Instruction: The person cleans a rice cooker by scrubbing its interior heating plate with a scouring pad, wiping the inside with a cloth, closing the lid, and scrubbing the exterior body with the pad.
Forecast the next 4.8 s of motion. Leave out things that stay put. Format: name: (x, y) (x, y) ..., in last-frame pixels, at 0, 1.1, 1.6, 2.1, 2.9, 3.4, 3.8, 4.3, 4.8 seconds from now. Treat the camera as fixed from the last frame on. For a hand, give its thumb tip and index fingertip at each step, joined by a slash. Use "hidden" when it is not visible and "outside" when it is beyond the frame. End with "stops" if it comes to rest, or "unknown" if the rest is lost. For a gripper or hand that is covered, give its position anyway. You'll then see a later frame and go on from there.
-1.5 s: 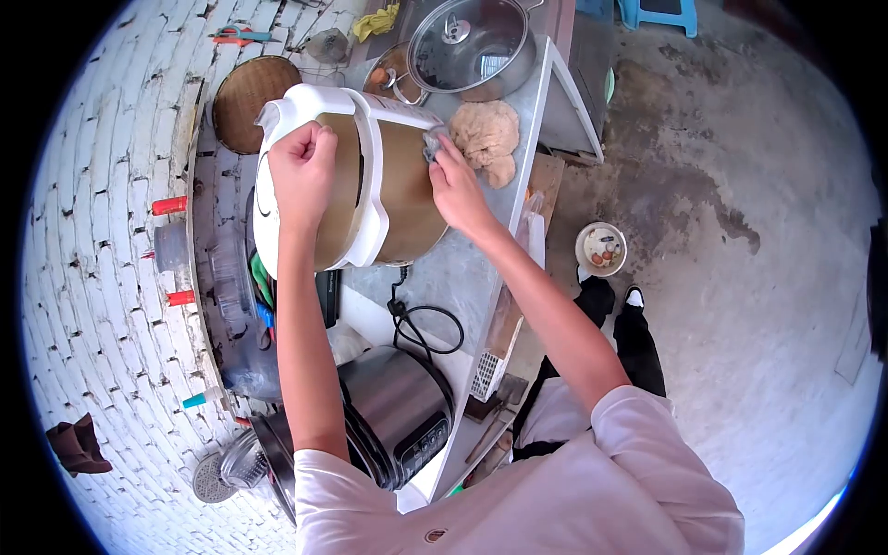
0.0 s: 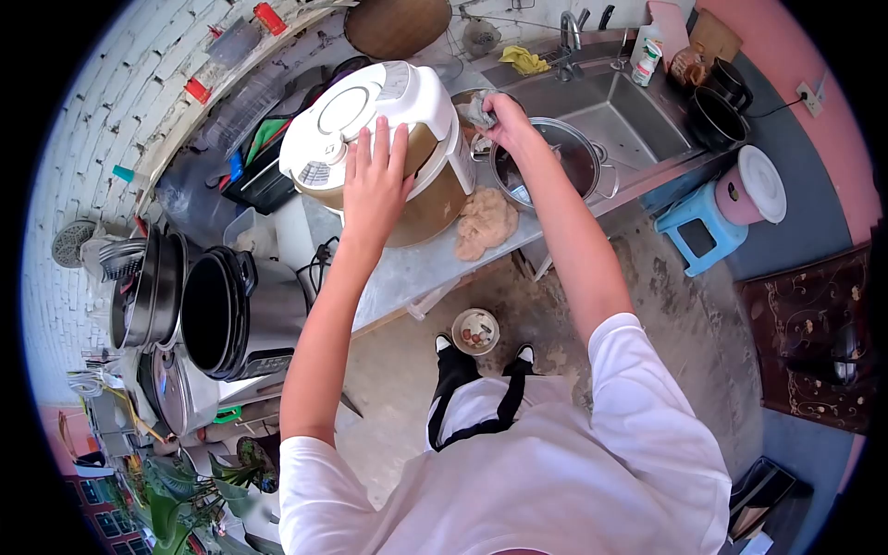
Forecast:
white and gold rice cooker: (380, 153) (360, 200) (385, 212) (401, 215) (398, 226) (396, 225) (401, 216) (389, 212) (384, 208)
silver mesh scouring pad: (479, 110) (479, 258) (477, 245) (454, 228) (432, 246) (424, 256) (438, 262) (420, 265) (420, 267)
left hand: (409, 178)/(403, 126) (282, 265)/(281, 228) (286, 284)/(301, 259) (431, 147)/(429, 142) (429, 148)/(424, 145) stops
right hand: (481, 104)/(478, 100) (483, 257)/(474, 245) (483, 243)/(472, 242) (445, 238)/(449, 217) (443, 260)/(441, 237) (432, 270)/(428, 255) (435, 274)/(430, 262) (427, 272)/(423, 261) (427, 273)/(428, 266)

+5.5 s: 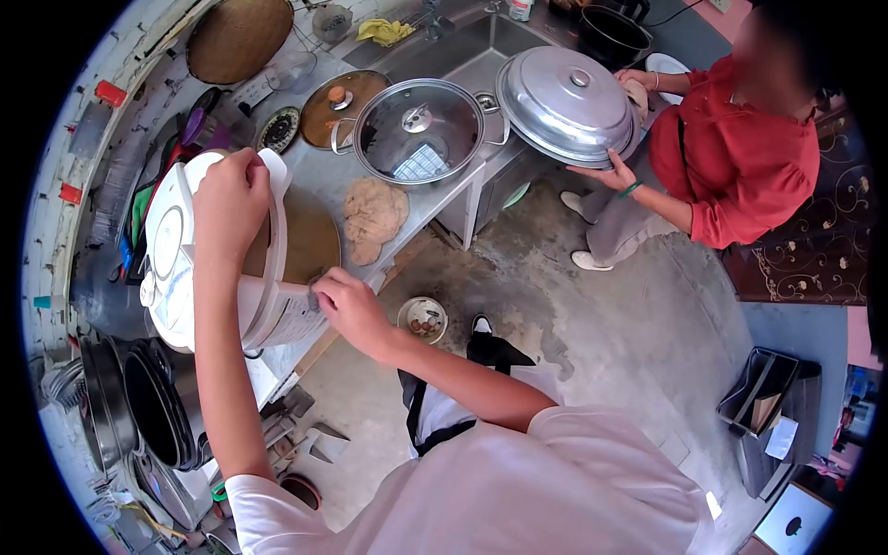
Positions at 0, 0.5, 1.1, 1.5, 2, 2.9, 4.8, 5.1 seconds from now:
silver mesh scouring pad: (315, 297) (323, 292) (327, 293) (330, 323) (348, 307) (535, 331) (604, 423) (684, 196)
left hand: (255, 164)/(254, 168) (256, 163)/(256, 165) (257, 165)/(256, 167) (257, 163)/(256, 166) (255, 162)/(256, 165) (168, 186)/(177, 150) (597, 233)/(601, 216) (572, 200)/(576, 189)
right hand: (325, 297)/(320, 293) (327, 297)/(322, 290) (328, 298)/(326, 293) (337, 327)/(335, 324) (353, 307)/(352, 301) (536, 334)/(535, 306) (600, 413)/(600, 410) (623, 100)/(619, 110)

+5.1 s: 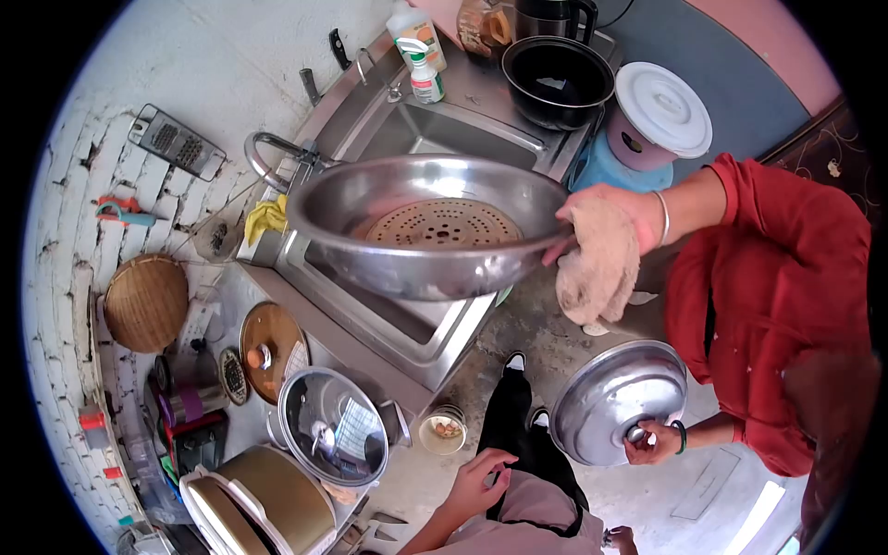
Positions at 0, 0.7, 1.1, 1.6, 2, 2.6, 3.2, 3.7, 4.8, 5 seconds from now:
white and gold rice cooker: (259, 508) (259, 508) (259, 508) (259, 508) (261, 509) (265, 489) (263, 489) (264, 490) (260, 502) (263, 504)
silver mesh scouring pad: (606, 538) (611, 533) (610, 504) (515, 527) outside outside outside (319, 537) (331, 527) (312, 531)
left hand: (508, 472)/(513, 459) (479, 490)/(486, 481) outside outside outside outside outside outside outside outside
right hand: (584, 303)/(576, 326) (605, 461)/(600, 464) (605, 503)/(605, 503) (510, 528)/(511, 519) outside outside/(334, 554) outside/(326, 554) (323, 544)/(315, 533) (343, 532)/(336, 526) (323, 533)/(315, 528)

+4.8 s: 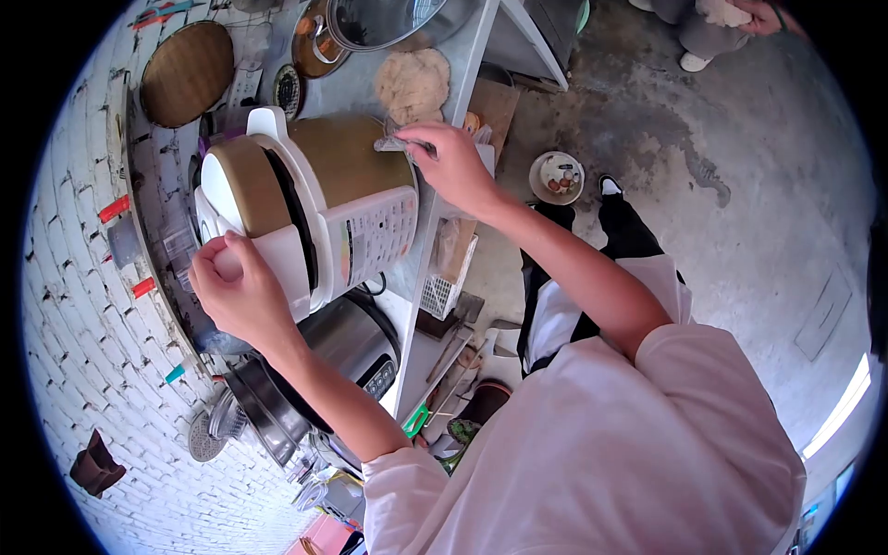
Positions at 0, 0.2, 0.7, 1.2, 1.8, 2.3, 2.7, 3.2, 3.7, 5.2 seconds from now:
white and gold rice cooker: (308, 211) (312, 213) (309, 223) (317, 224) (318, 240) stops
silver mesh scouring pad: (390, 137) (353, 133) (331, 167) (385, 132) (339, 160) (389, 146) (354, 177) (308, 158) (307, 151) (352, 123)
left hand: (230, 235)/(228, 247) (239, 255)/(236, 263) (247, 273)/(233, 270) (247, 280)/(246, 241) (252, 286)/(251, 258) (259, 267)/(247, 232) (262, 273)/(247, 231) (266, 275)/(250, 229) (266, 272)/(248, 229) (261, 262)/(248, 231)
right hand: (411, 147)/(399, 135) (372, 135)/(358, 125) (373, 179)/(350, 160) (395, 141)/(379, 130) (374, 160)/(351, 146) (405, 168)/(383, 147) (379, 185)/(353, 168) (342, 166)/(313, 152) (342, 158)/(312, 148) (393, 139)/(363, 124)

